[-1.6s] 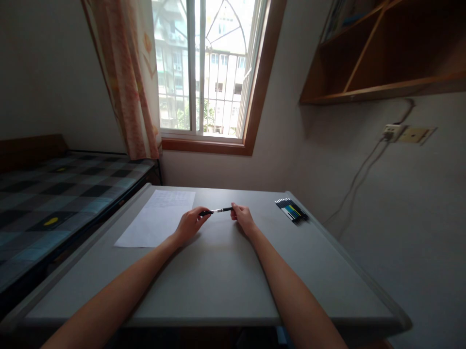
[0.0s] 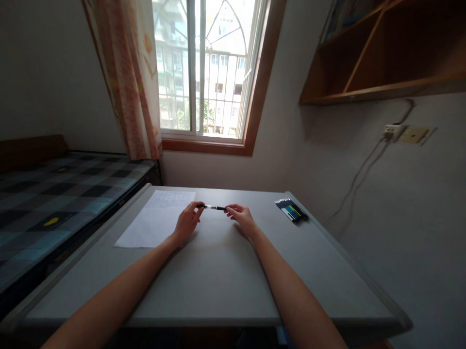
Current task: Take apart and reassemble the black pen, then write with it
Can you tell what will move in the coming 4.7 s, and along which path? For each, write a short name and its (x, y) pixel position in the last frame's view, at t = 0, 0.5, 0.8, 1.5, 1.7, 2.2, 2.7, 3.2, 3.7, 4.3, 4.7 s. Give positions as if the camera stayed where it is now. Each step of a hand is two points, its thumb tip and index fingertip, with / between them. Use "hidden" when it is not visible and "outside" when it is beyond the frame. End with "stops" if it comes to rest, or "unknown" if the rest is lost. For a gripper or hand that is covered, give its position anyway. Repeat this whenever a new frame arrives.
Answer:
black click pen with clear barrel: (211, 207) (203, 211) (202, 211) (202, 210) (199, 210) (198, 209) (196, 209) stops
black pen grip sleeve: (221, 208) (213, 214) (213, 213) (213, 213) (211, 212) (209, 212) (206, 213) stops
left hand: (203, 209)/(204, 206) (209, 216)/(207, 213) (209, 215)/(207, 213) (208, 215)/(206, 213) (208, 214)/(206, 212) (208, 215)/(203, 210) stops
right hand: (227, 209)/(226, 209) (219, 215)/(218, 214) (219, 213)/(218, 216) (218, 217)/(218, 213) (219, 213)/(218, 214) (217, 215)/(218, 214) (214, 218)/(213, 216) stops

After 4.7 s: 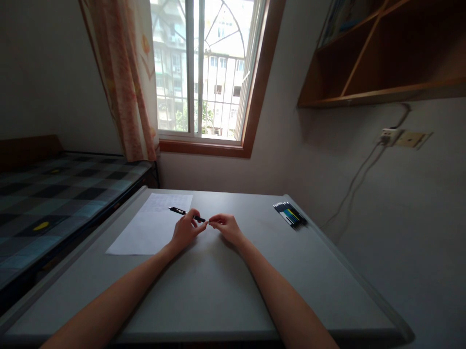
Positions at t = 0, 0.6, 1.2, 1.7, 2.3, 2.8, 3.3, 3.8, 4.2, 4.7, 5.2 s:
small metal pen tip cone: (208, 222) (217, 219) (225, 223) (222, 220) (219, 216) hidden hidden hidden hidden (219, 216) (219, 216)
small pen spring: hidden hidden hidden hidden hidden hidden hidden hidden (208, 216) (216, 217) (223, 217)
right hand: (209, 224)/(209, 222) (216, 219)/(214, 217) (229, 222)/(224, 222) (232, 222)/(226, 226) (223, 225)/(218, 222) (215, 225)/(208, 223) (212, 228)/(204, 222) (212, 228)/(204, 221) (213, 226)/(206, 221) (222, 220)/(219, 216) (224, 224)/(223, 220)

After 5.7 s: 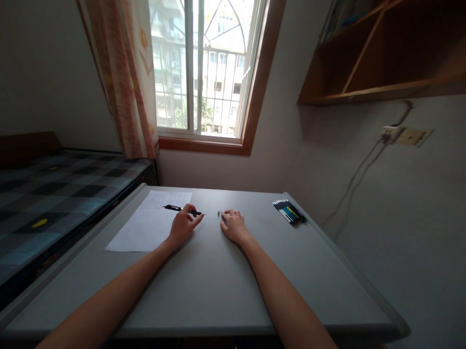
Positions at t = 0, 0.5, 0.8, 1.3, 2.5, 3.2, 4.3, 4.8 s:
thin white ink refill: hidden hidden hidden (205, 212) (216, 207) (229, 210) stops
right hand: (221, 222)/(221, 216) (223, 218)/(222, 208) (224, 216)/(221, 206) (212, 221)/(205, 215) (229, 211)/(226, 212) (230, 217)/(229, 215) (224, 222)/(225, 214) (223, 222)/(225, 214)

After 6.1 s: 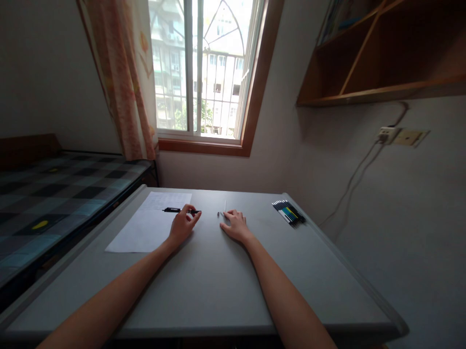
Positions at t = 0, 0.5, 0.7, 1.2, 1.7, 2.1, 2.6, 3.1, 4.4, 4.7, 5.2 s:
black click pen with clear barrel: (182, 210) (182, 211) (182, 210) (191, 214) (190, 213) (188, 212) (185, 211) stops
black pen grip sleeve: (195, 211) (195, 212) (195, 211) (204, 217) (205, 217) (208, 215) (210, 215) (215, 212) (231, 211) stops
right hand: (221, 224)/(223, 214) (222, 224)/(223, 210) (223, 220)/(224, 207) (210, 220)/(206, 216) (211, 220)/(209, 219) (213, 219)/(212, 217) (216, 218)/(214, 216) (219, 215)/(219, 213) (234, 212)/(230, 212) (235, 212)/(230, 213) (235, 216)/(230, 210)

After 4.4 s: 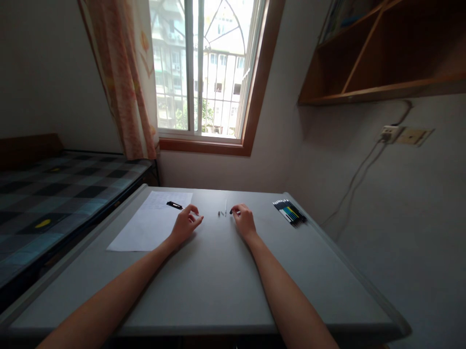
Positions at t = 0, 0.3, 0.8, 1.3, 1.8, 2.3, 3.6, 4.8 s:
black click pen with clear barrel: (185, 209) (185, 210) (185, 209) (187, 210) (192, 213) (196, 216) (203, 212) (215, 211)
left hand: (202, 217)/(198, 216) (203, 218)/(198, 216) (203, 217)/(198, 216) (205, 219)/(200, 213) (205, 219)/(207, 216) (207, 222)/(210, 213) (205, 221)/(195, 196) (205, 219)/(207, 213)
right hand: (235, 211)/(231, 211) (235, 212)/(231, 212) (236, 215)/(230, 209) (237, 213)/(231, 209) (216, 220)/(212, 217) (211, 222)/(210, 224) (207, 230)/(209, 233) (223, 206)/(225, 209)

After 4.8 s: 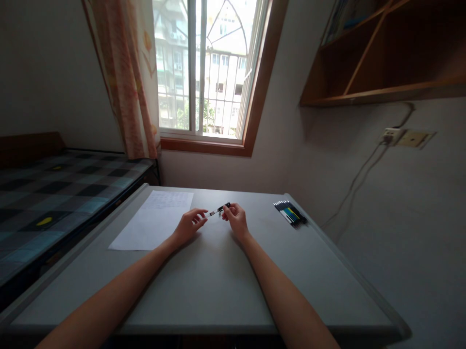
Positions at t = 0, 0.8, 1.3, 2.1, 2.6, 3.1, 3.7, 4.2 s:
left hand: (207, 219)/(208, 213) (201, 211)/(198, 200) (204, 215)/(201, 198) (204, 215)/(200, 198) (204, 214)/(202, 208) (209, 223)/(207, 223) stops
right hand: (224, 206)/(226, 209) (213, 228)/(215, 229) (213, 228)/(218, 230) (220, 211)/(220, 218) (223, 208)/(226, 206) (225, 207)/(224, 207) (223, 209)/(223, 205) (222, 210)/(223, 207)

